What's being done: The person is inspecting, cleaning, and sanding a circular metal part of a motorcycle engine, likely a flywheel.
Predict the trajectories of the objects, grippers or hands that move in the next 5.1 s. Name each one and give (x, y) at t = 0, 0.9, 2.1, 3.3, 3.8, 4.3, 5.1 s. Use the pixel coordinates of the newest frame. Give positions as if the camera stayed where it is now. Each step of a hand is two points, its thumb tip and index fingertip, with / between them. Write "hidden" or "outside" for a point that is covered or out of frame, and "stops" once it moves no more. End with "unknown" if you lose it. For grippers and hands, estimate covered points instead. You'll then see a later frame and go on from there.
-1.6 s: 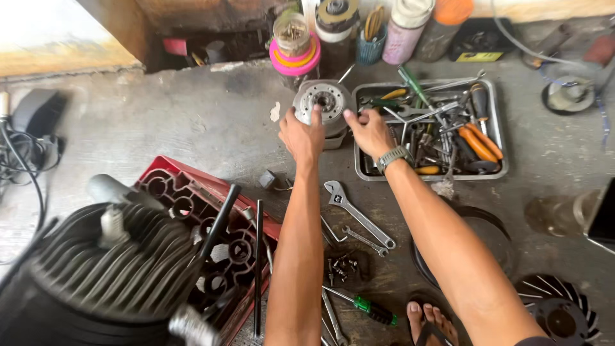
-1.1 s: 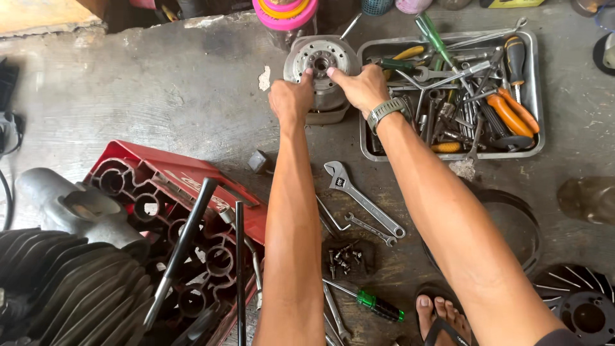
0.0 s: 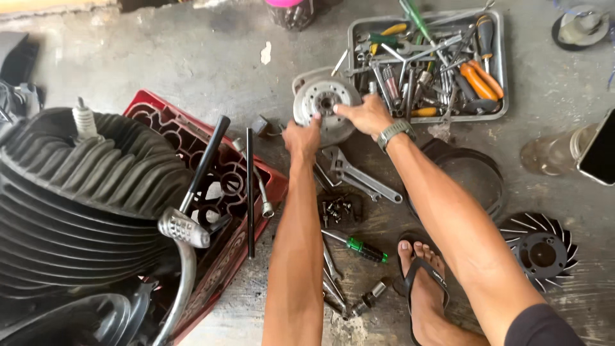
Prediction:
round metal flywheel: (327, 108) (364, 158) outside outside outside outside outside
small translucent plastic parts tub: (307, 85) (333, 139) hidden (345, 211) stops
left hand: (322, 117)/(299, 123) (365, 170)/(335, 173) outside outside/(237, 323) outside outside outside
right hand: (325, 111)/(355, 110) (372, 155)/(393, 144) outside outside outside outside outside

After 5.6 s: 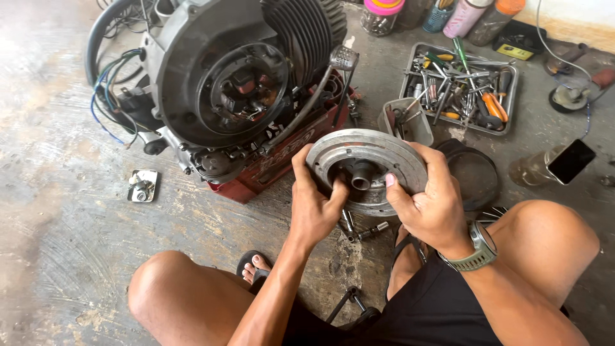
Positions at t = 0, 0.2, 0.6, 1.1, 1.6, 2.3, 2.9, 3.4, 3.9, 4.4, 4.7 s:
round metal flywheel: (365, 173) (362, 174) (363, 173) (371, 168) (328, 159) (322, 178) (334, 169) (330, 182) (328, 181) (336, 182) (333, 181)
black and yellow screwdriver: hidden hidden hidden hidden hidden hidden (564, 124) (450, 221) (439, 242) (456, 253) (454, 260)
left hand: (341, 183)/(317, 146) (340, 186)/(315, 148) (337, 176)/(320, 150) (319, 160)/(326, 136) (280, 159)/(315, 146) (291, 172)/(310, 171) (288, 171)/(317, 148) (288, 179)/(319, 165) (277, 176)/(317, 158) (277, 182)/(312, 159) (275, 184)/(310, 160)
right hand: (393, 174)/(407, 144) (387, 176)/(402, 145) (384, 171)/(393, 143) (395, 167)/(403, 143) (389, 125)/(371, 131) (348, 204)/(350, 190) (485, 130)/(499, 120) (385, 187)/(384, 182) (375, 194)/(364, 187) (381, 197)/(372, 190) (379, 197)/(371, 191)

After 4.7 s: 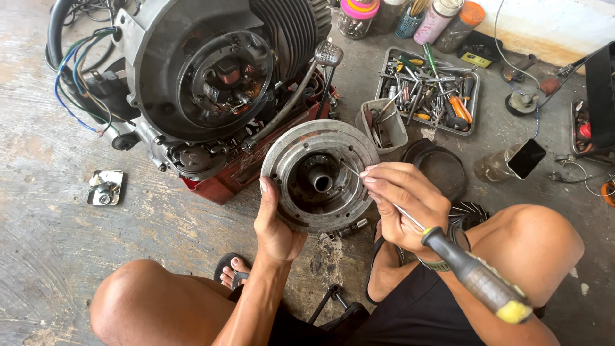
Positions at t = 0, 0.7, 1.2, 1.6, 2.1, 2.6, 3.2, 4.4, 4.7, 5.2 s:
black and yellow screwdriver: (444, 246) (439, 238) (434, 253) (423, 260) (428, 265) (435, 269) (432, 263) (438, 257) (447, 261) (443, 272)
left hand: (261, 178)/(296, 154) (254, 176)/(288, 152) (250, 177)/(287, 156) (250, 177)/(290, 157) (251, 180)/(287, 159) (254, 179)/(288, 156) (255, 178)/(291, 157) (258, 183)/(291, 160) (257, 184)/(289, 160) (252, 188)/(282, 160)

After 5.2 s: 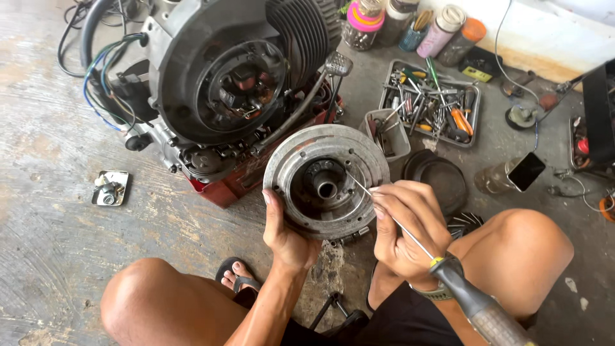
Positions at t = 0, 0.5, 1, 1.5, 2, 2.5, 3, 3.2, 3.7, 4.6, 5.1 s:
round metal flywheel: (326, 182) (321, 182) (325, 183) (327, 185) (328, 185) (332, 187) (336, 191) (336, 191) (339, 192) (335, 188) (342, 193)
black and yellow screwdriver: (451, 276) (448, 268) (449, 271) (446, 274) (444, 273) (458, 271) (463, 274) (453, 272) (464, 268) (460, 259) (469, 248)
left hand: (261, 193)/(291, 166) (260, 194)/(284, 166) (263, 192)/(289, 165) (265, 193)/(293, 168) (267, 193)/(295, 167) (271, 193)/(297, 169) (275, 196)/(302, 172) (275, 195)/(304, 171) (276, 194)/(308, 169) (271, 192)/(304, 169) (281, 192)/(313, 167)
right hand: (380, 203)/(373, 197) (375, 195)/(366, 189) (376, 196)/(367, 190) (375, 196)/(366, 192) (375, 196)/(364, 192) (383, 198)/(372, 193) (386, 201)/(374, 194) (379, 194)/(368, 192) (382, 200)/(368, 192) (377, 189)/(365, 187) (376, 191)/(365, 189)

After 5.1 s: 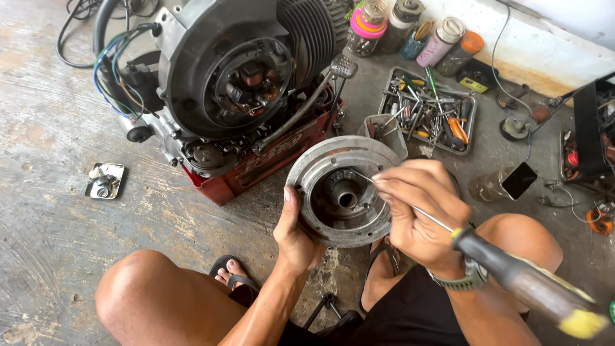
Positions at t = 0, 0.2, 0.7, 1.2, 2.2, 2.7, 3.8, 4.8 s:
round metal flywheel: (345, 191) (348, 191) (357, 198) (357, 198) (362, 206) (365, 211) (368, 193) (353, 200)
black and yellow screwdriver: (476, 246) (487, 241) (491, 210) (491, 208) (484, 206) (480, 172) (523, 185) (489, 216)
left hand: (284, 186)/(317, 164) (292, 185)/(322, 164) (304, 184)/(335, 166) (304, 180)/(337, 169) (316, 176)/(354, 179) (325, 188)/(358, 183) (316, 196)/(355, 177) (297, 184)/(332, 175)
right hand: (385, 187)/(373, 186) (395, 184)/(384, 184) (395, 178)/(383, 180) (396, 183)/(384, 183) (384, 193)/(378, 191) (389, 177)/(377, 185) (421, 167)/(409, 169) (397, 182)/(384, 182)

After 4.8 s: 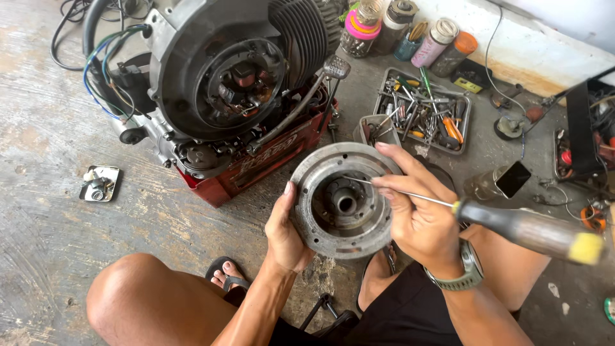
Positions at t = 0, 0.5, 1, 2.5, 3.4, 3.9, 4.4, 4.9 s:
round metal flywheel: (346, 200) (351, 205) (350, 208) (353, 214) (355, 216) (358, 220) (360, 225) (360, 227)
black and yellow screwdriver: (477, 213) (482, 199) (475, 202) (485, 200) (468, 198) (466, 193) (473, 183) (470, 183)
left hand: (289, 185)/(325, 176) (297, 183)/(331, 174) (297, 182)/(331, 174) (305, 182)/(342, 176) (309, 182)/(345, 179) (316, 180)/(353, 184) (320, 184)/(357, 190) (324, 186)/(359, 196)
right hand: (387, 181)/(375, 181) (390, 179)/(379, 179) (382, 183)/(372, 181) (389, 187)/(376, 189) (379, 187)/(367, 195) (377, 188)/(365, 196) (383, 187)/(370, 194) (384, 188)/(369, 197)

